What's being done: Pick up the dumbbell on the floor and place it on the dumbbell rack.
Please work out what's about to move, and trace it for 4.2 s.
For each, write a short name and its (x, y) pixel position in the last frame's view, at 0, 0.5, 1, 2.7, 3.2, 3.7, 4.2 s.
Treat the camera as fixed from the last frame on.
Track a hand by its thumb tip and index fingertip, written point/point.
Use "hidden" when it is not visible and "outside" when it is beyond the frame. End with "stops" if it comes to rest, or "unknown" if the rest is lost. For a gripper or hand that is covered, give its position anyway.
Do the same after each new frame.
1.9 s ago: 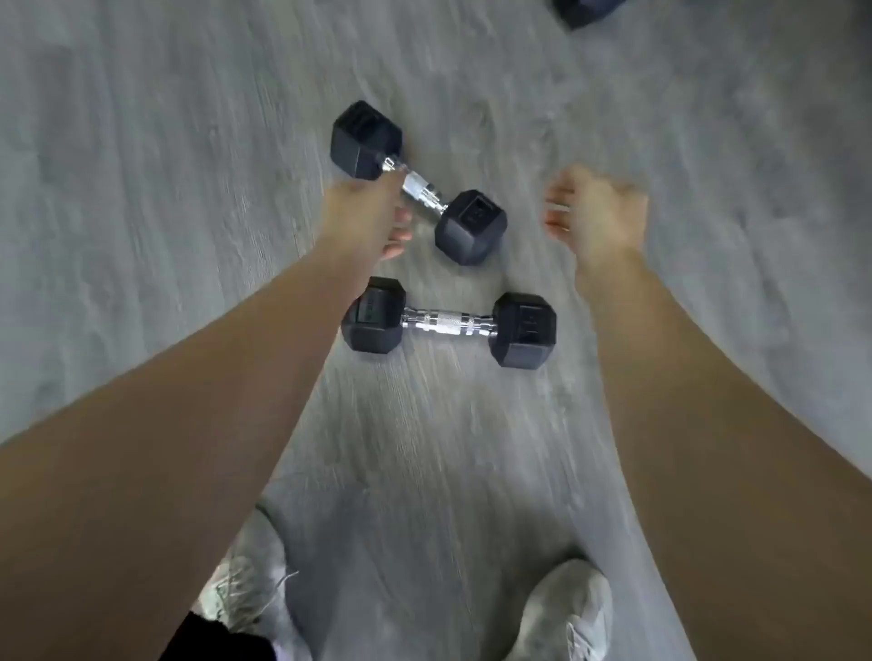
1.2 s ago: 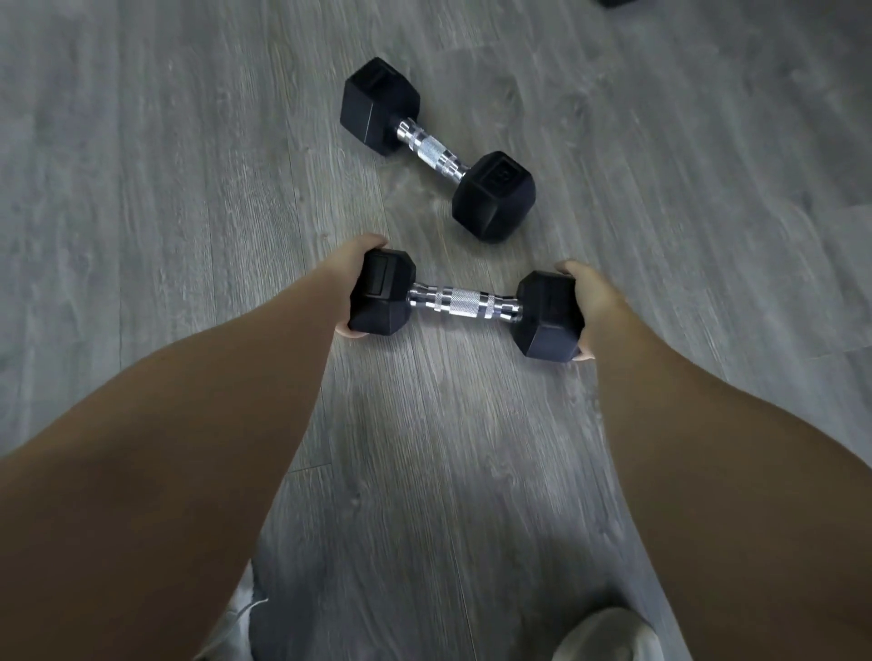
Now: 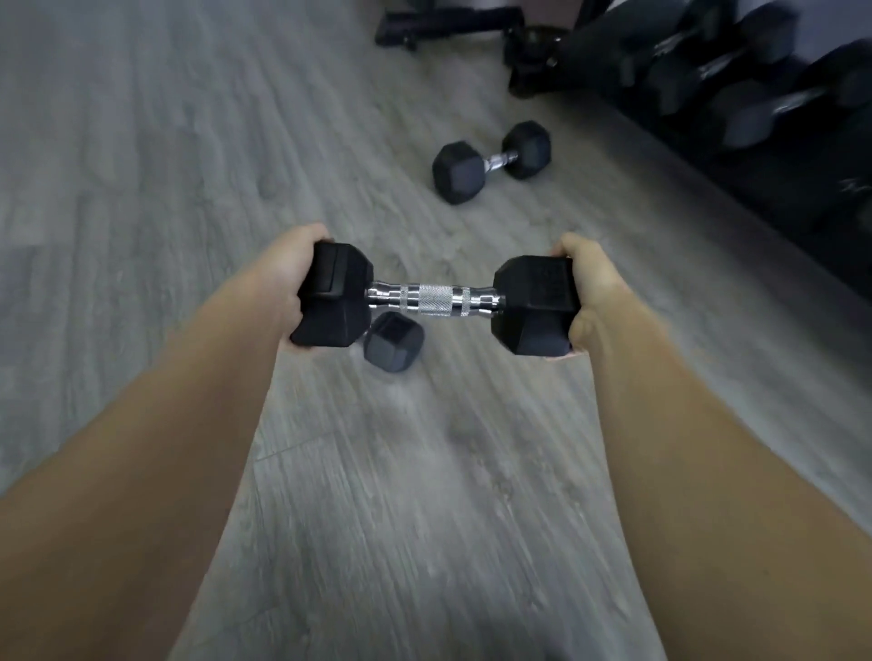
black hex dumbbell: (435, 300) hidden hidden outside outside outside outside

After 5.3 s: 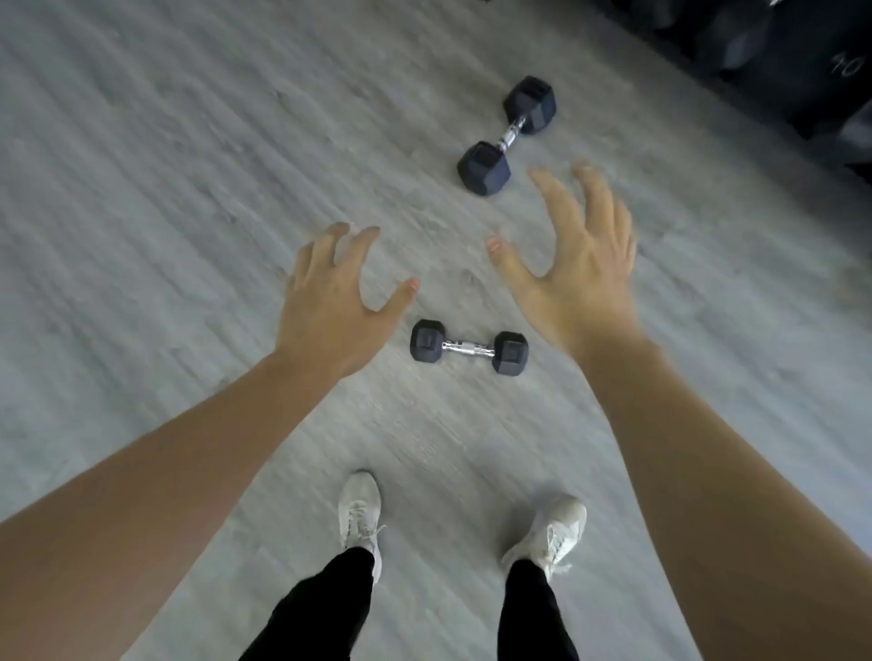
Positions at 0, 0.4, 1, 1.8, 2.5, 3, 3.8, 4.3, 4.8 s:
black hex dumbbell: (469, 349) (469, 349) (471, 345) (471, 347) (681, 178) hidden outside outside outside
left hand: (412, 278)/(375, 228) (434, 335)/(417, 306) (450, 330)/(417, 319) (450, 339)/(437, 334) (644, 131)/(564, 147) unknown
right hand: (493, 238)/(532, 177) (473, 325)/(490, 304) (500, 334)/(526, 331) (495, 344)/(520, 342) (776, 135)/(846, 114) unknown

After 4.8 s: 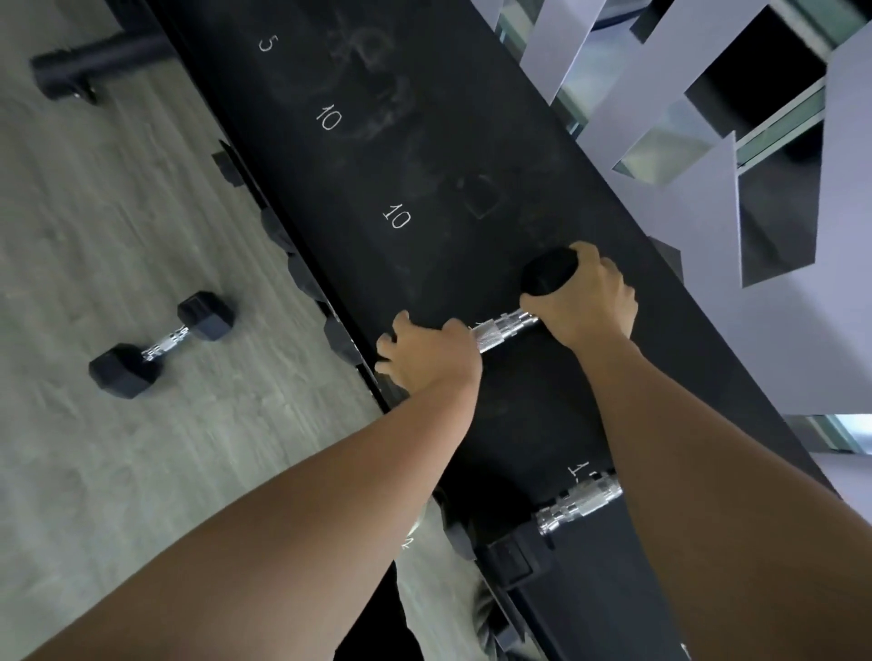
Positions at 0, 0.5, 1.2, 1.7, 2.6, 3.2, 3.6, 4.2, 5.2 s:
black hex dumbbell: (490, 334) (478, 318) (478, 318) hidden hidden hidden hidden hidden hidden
large black hex dumbbell: (165, 343) (165, 343) (165, 343) (165, 343) (180, 341) (186, 342) (183, 343) (177, 265) (300, 142)
left hand: (443, 325)/(399, 312) (368, 230)/(341, 238) outside outside (134, 347)/(96, 352) (136, 352)/(101, 362) (136, 351)/(97, 364) (124, 266)/(83, 279) (252, 135)/(220, 130)
right hand: (520, 297)/(572, 249) (504, 162)/(511, 199) outside outside (159, 313)/(184, 288) (182, 325)/(206, 290) (178, 324)/(199, 289) (173, 234)/(193, 201) (296, 122)/(322, 97)

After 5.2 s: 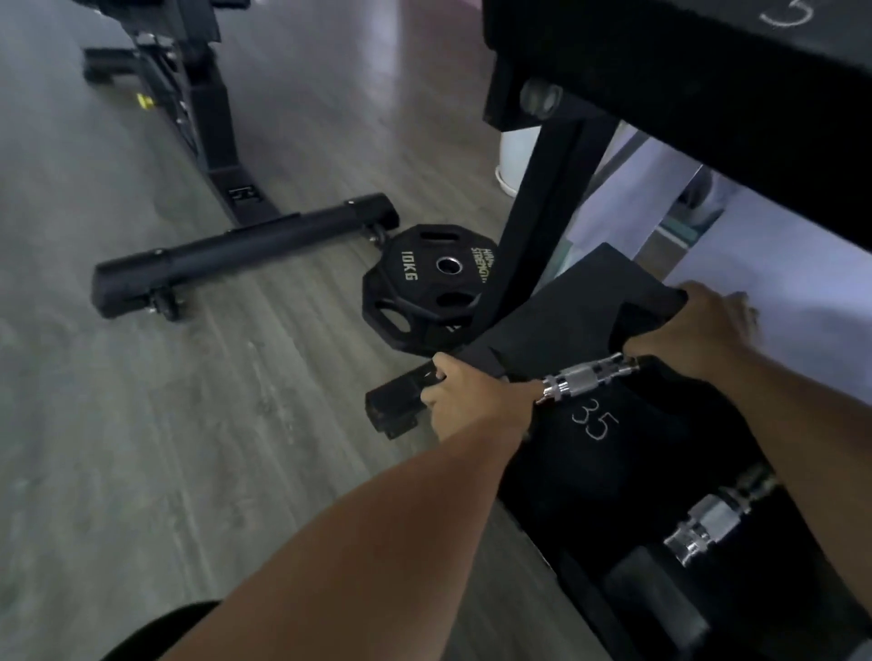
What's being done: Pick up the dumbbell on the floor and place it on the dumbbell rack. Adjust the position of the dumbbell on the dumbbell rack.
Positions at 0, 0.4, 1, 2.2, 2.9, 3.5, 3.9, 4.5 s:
large black hex dumbbell: (582, 377) (589, 385) (589, 392) (601, 402) stops
left hand: (545, 384)/(455, 373) (557, 392)/(469, 387) (552, 403)/(485, 419) (569, 419)/(488, 414) (551, 341)/(491, 335) (341, 285)/(292, 274) unknown
right hand: (624, 351)/(672, 303) (629, 358)/(668, 308) (612, 355)/(635, 284) (635, 366)/(662, 302) (604, 322)/(644, 295) (436, 320)/(485, 289) unknown

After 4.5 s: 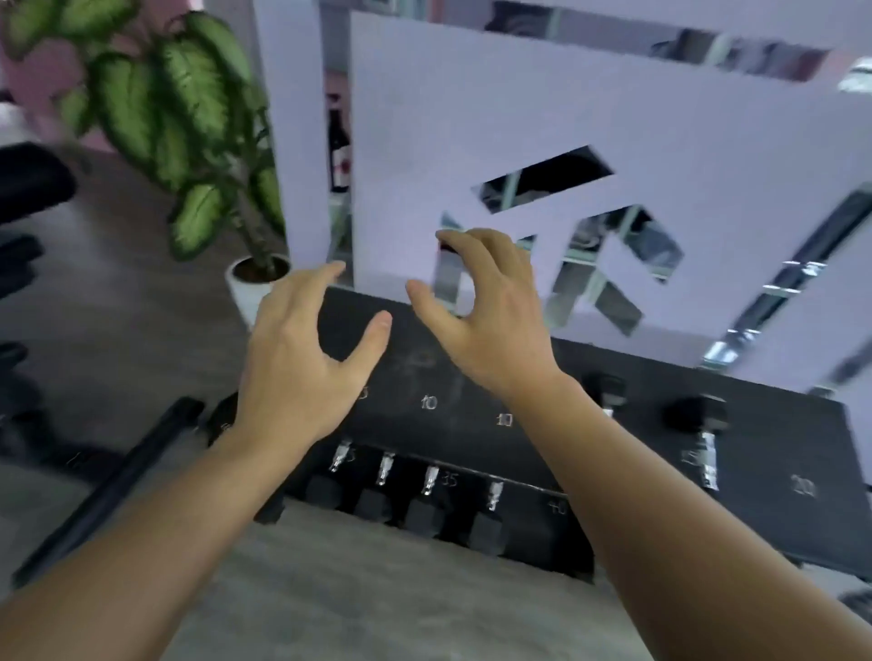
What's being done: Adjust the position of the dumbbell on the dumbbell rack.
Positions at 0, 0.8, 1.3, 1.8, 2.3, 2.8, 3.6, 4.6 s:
black hex dumbbell: (606, 416) (606, 416) (606, 416) (602, 431) stops
left hand: (379, 314)/(342, 264) (729, 390)/(698, 354) (654, 372)/(641, 358) (632, 408)/(622, 379) (620, 405)/(612, 374) (622, 403)/(609, 373) (715, 435)/(710, 397) (723, 414)/(715, 387)
right hand: (413, 284)/(440, 240) (818, 374)/(824, 353) (682, 375)/(685, 372) (591, 427)/(610, 421) (590, 439)/(601, 415) (590, 421)/(602, 414) (700, 473)/(710, 457) (700, 429)/(715, 424)

